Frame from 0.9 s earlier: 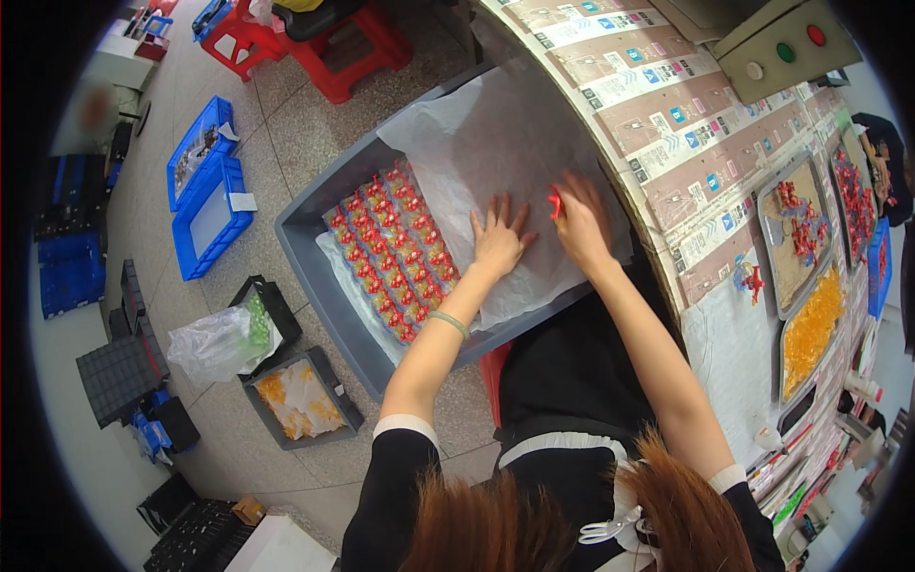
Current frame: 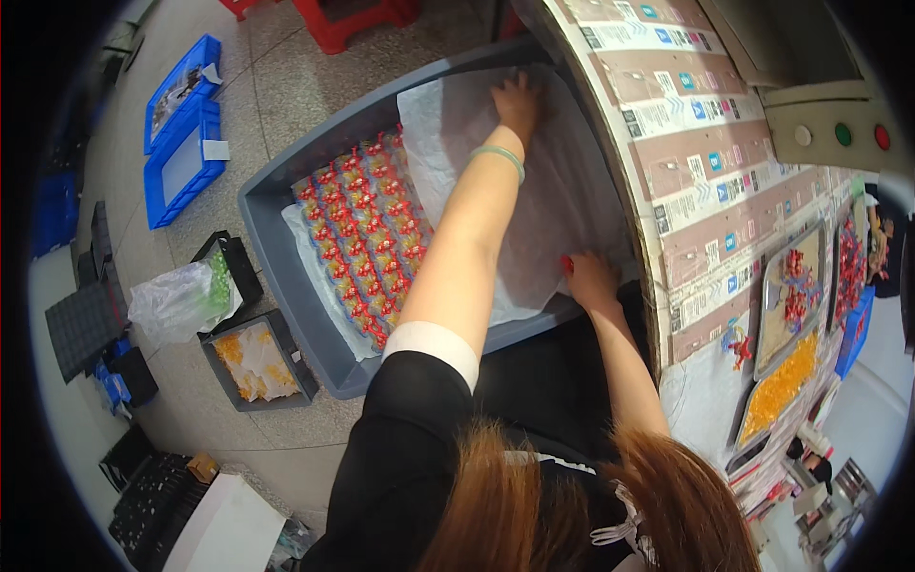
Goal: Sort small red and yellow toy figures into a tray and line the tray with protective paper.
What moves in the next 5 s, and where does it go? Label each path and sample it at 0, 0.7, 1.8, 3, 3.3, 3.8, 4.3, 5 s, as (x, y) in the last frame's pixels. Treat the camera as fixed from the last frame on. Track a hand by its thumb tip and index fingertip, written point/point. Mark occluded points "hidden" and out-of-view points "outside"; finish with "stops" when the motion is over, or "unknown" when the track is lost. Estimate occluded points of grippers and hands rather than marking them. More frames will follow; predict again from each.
red and yellow toy figure: (568, 266) (556, 253) (611, 242) hidden hidden (616, 267) (616, 267) hidden
red and yellow toy figure: (738, 346) (738, 346) (738, 346) (738, 346) (738, 346) (657, 351) hidden hidden
left hand: (555, 109)/(547, 83) (561, 274)/(572, 265) (606, 254)/(610, 244) (702, 272)/(709, 263) (682, 331)/(690, 326) (631, 361)/(652, 344) (596, 238)/(613, 231) (569, 187)/(568, 165)
right hand: (573, 270)/(578, 259) (553, 286)/(586, 252) (573, 370)/(581, 355) (650, 432)/(661, 422) (742, 326)/(759, 318) (634, 379)/(648, 372) (578, 407)/(584, 398) (608, 432)/(621, 425)

